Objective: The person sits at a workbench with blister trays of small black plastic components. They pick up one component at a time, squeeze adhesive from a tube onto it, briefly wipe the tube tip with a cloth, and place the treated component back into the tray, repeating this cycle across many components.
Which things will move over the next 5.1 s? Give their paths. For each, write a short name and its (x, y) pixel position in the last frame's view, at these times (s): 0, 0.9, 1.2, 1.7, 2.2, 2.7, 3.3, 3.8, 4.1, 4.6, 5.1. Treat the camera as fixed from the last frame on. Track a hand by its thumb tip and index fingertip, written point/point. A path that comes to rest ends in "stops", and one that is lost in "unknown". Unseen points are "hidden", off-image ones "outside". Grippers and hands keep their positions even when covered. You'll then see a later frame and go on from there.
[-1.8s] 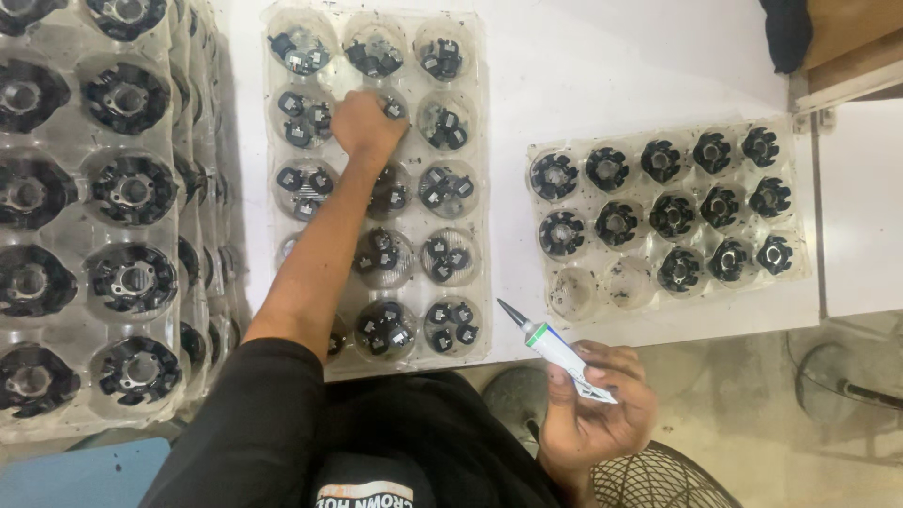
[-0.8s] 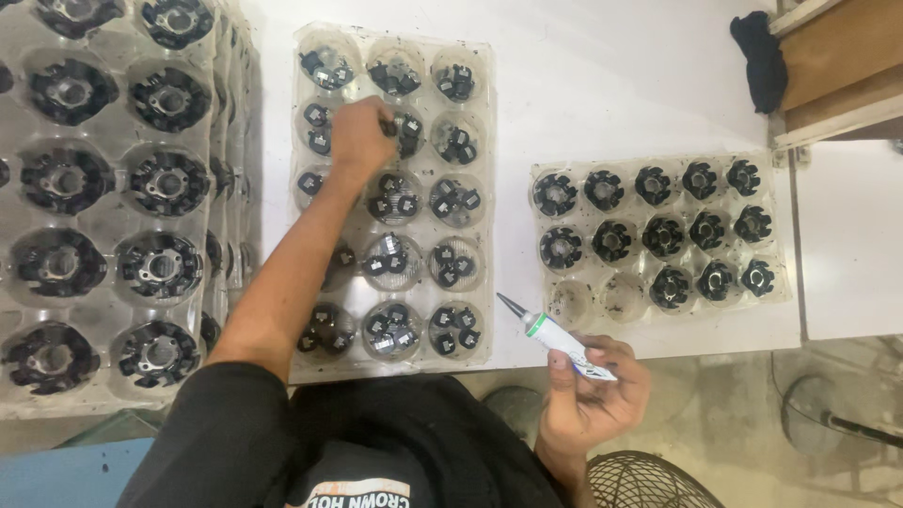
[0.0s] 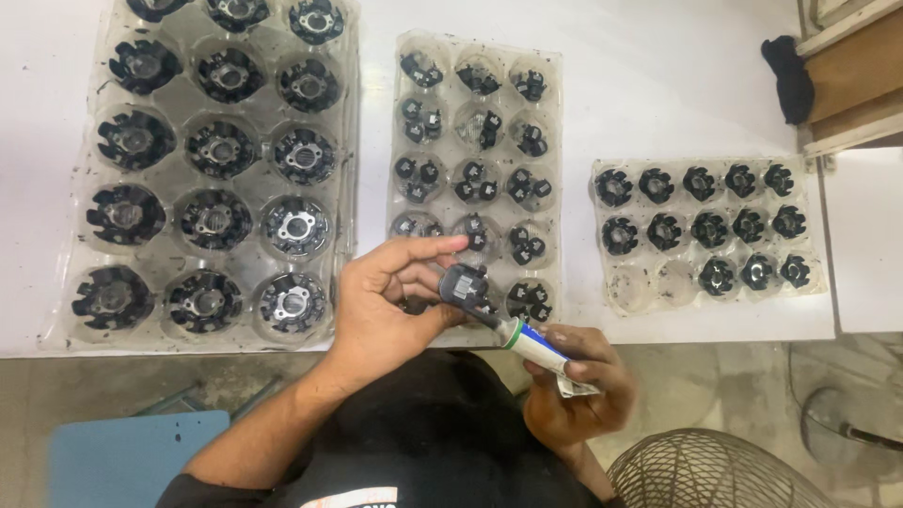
white adhesive tube with nozzle: (539, 350) (510, 360) (511, 361) (520, 359) (507, 356) (496, 353) (598, 302) (614, 266) (620, 262) (615, 271) (598, 274)
small black plastic component: (463, 286) (420, 300) (420, 299) (423, 308) (424, 318) (413, 319) (437, 165) (457, 127) (461, 130) (464, 120) (464, 120)
small black plastic component: (487, 138) (487, 138) (487, 138) (487, 138) (487, 138) (487, 138) (487, 138) (487, 138) (487, 138) (484, 139) (484, 216)
left hand: (464, 307)/(465, 247) (439, 321)/(448, 265) (440, 319)/(446, 265) (441, 327)/(451, 272) (431, 332)/(446, 291) (410, 321)/(447, 295) (437, 183)/(425, 155) (458, 141)/(447, 123) (463, 140)/(455, 131) (484, 152)/(465, 145) (473, 246)/(459, 212)
right hand: (535, 351)/(577, 363) (502, 359)/(537, 380) (504, 361)/(539, 382) (516, 364)/(553, 383) (505, 360)/(539, 374) (493, 356)/(529, 373) (597, 312)/(635, 313) (613, 277)/(646, 269) (619, 272)/(651, 265) (614, 281)/(645, 276) (592, 295)/(633, 288)

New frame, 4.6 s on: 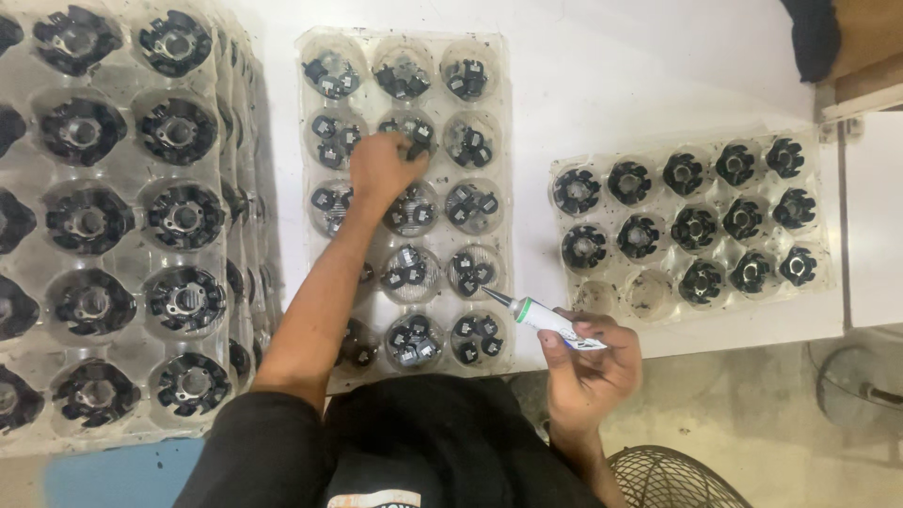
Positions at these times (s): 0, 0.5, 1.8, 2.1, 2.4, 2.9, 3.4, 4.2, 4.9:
white adhesive tube with nozzle: (550, 322) (516, 344) (394, 482) (394, 481) (395, 477) (411, 486) (407, 478) (506, 411) (551, 358)
small black plastic component: (413, 150) (348, 312) (213, 497) (213, 496) (222, 480) (260, 506) (264, 491) (374, 227) (404, 154)
left hand: (425, 157)/(404, 149) (374, 314)/(353, 275) (311, 438)/(293, 393) (311, 438)/(293, 393) (317, 430)/(301, 381) (321, 464)/(345, 406) (317, 448)/(343, 396) (391, 229)/(376, 199) (418, 162)/(390, 162)
right hand: (550, 334)/(585, 329) (508, 371)/(556, 361) (396, 467)/outside (395, 468)/outside (399, 471)/outside (416, 477)/outside (408, 468)/outside (499, 417)/(540, 439) (546, 366)/(585, 375)

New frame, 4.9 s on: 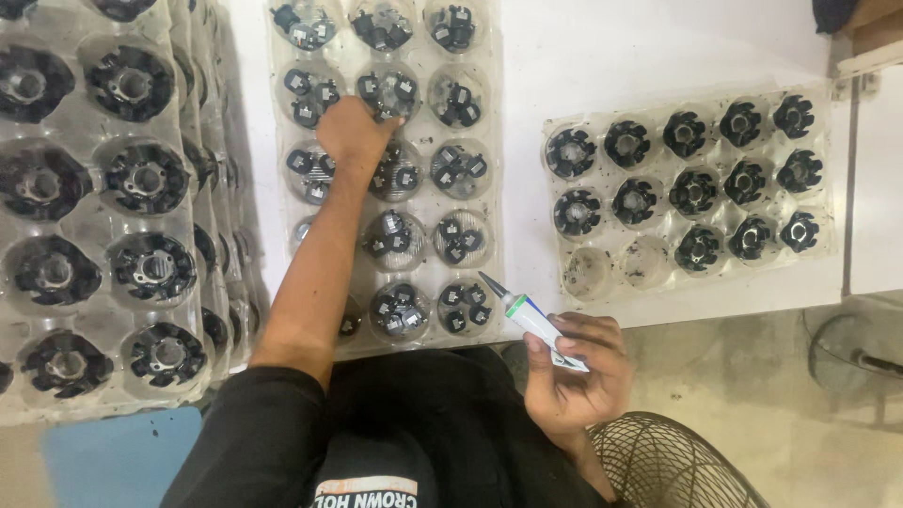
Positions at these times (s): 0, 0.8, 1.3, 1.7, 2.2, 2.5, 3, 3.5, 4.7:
white adhesive tube with nozzle: (536, 325) (595, 342) (520, 375) (457, 423) (421, 442) (413, 448) (420, 435) (416, 432) (516, 383)
small black plastic component: (474, 165) (473, 162) (347, 282) (332, 364) (317, 381) (311, 383) (326, 374) (343, 386) (402, 224)
left hand: (404, 121)/(374, 121) (478, 175)/(473, 159) (363, 300)/(334, 254) (340, 376)/(332, 328) (327, 401)/(325, 343) (321, 399)/(320, 342) (339, 391)/(337, 330) (339, 406)/(365, 345) (412, 240)/(402, 201)
right hand: (532, 332)/(571, 341) (589, 351)/(631, 365) (522, 381)/(566, 390) (460, 425)/(499, 452) (418, 482)/(450, 477) (407, 482)/(434, 484) (425, 446)/(443, 474) (409, 468)/(446, 462) (508, 387)/(544, 411)

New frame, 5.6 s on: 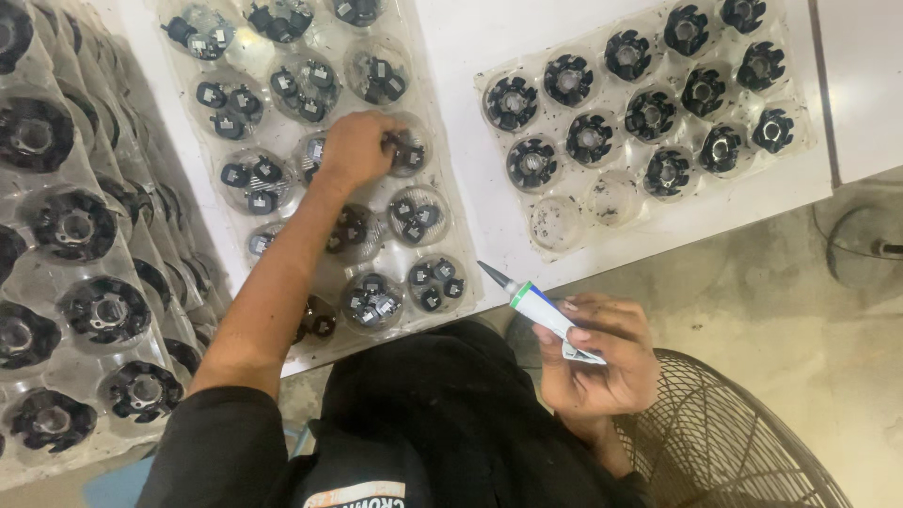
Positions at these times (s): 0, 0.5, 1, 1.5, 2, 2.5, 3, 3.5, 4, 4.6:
white adhesive tube with nozzle: (545, 313) (550, 317) (462, 340) (399, 405) (368, 435) (373, 440) (376, 441) (388, 417) (374, 416) (477, 347)
small black plastic component: (380, 124) (384, 118) (289, 299) (223, 418) (186, 457) (187, 457) (207, 460) (222, 453) (205, 448) (311, 168)
left hand: (389, 154)/(404, 130) (380, 132)/(383, 110) (348, 269)/(317, 252) (300, 378)/(268, 343) (272, 405)/(244, 370) (278, 405)/(251, 365) (293, 417)/(286, 354) (285, 423)/(309, 356) (263, 406)/(301, 348) (348, 172)/(323, 138)
right hand: (542, 321)/(577, 330) (547, 325)/(590, 331) (465, 350)/(505, 344) (398, 409)/(441, 422) (368, 434)/(397, 456) (377, 443)/(400, 465) (386, 444)/(390, 475) (392, 462)/(413, 450) (376, 439)/(403, 439) (470, 356)/(511, 375)

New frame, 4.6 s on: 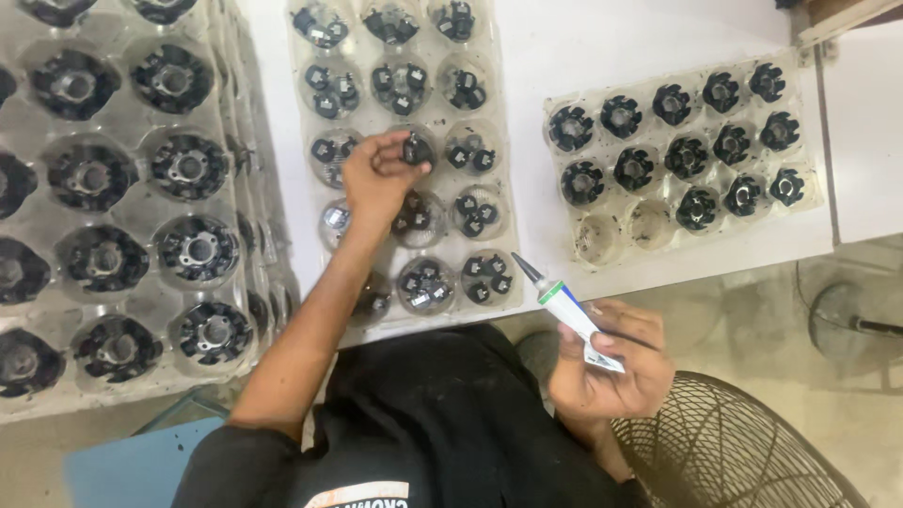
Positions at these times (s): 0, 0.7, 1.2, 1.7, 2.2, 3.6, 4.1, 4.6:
white adhesive tube with nozzle: (571, 312) (597, 280) (614, 270) (604, 279) (519, 306) (455, 377) (468, 378) (481, 376)
small black plastic component: (416, 150) (475, 134) stops
small black plastic component: (457, 155) (457, 155) (457, 155) (453, 146) (362, 246) (330, 349) (344, 342) (382, 362)
left hand: (427, 166)/(410, 133) (448, 142)/(464, 137) (444, 157)/(442, 146) (454, 163)/(443, 143) (381, 264)/(367, 212) (365, 347)/(359, 293) (376, 343)/(369, 289) (396, 365)/(413, 311)
right hand: (563, 320)/(604, 338) (589, 286)/(624, 290) (605, 278)/(641, 282) (599, 287)/(640, 288) (521, 317)/(561, 310) (452, 385)/(480, 399) (461, 390)/(489, 401) (476, 400)/(507, 401)

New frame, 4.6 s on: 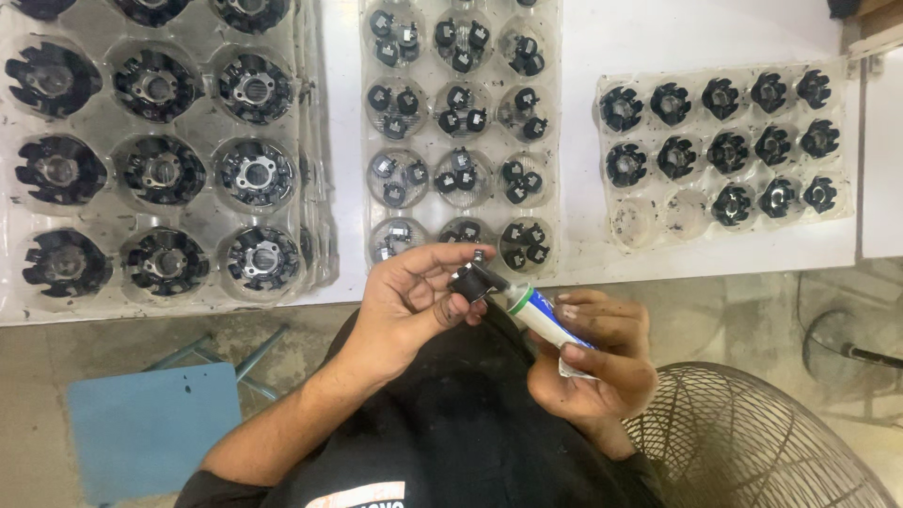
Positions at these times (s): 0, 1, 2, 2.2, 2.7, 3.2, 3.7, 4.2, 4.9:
white adhesive tube with nozzle: (543, 320) (560, 299) (685, 247) (687, 238) (689, 237) (616, 242) (568, 264) (531, 280) (527, 280)
small black plastic component: (471, 279) (488, 255) (507, 119) stops
small black plastic component: (523, 45) (523, 45) (523, 45) (523, 50) (540, 19) (537, 128) (467, 188) (428, 212) (431, 212)
left hand: (462, 299)/(478, 252) (461, 268)/(483, 241) (506, 130)/(482, 117) (523, 60)/(500, 60) (532, 42)/(517, 17) (518, 180)/(516, 133) (464, 231)/(477, 170) (442, 252)/(452, 185) (449, 250)/(450, 188)
right hand: (532, 346)/(573, 343) (563, 309)/(597, 320) (677, 253)/(720, 261) (677, 243)/(719, 248) (683, 244)/(724, 249) (614, 249)/(660, 247) (557, 263)/(607, 280) (521, 305)/(565, 295) (520, 278)/(560, 293)

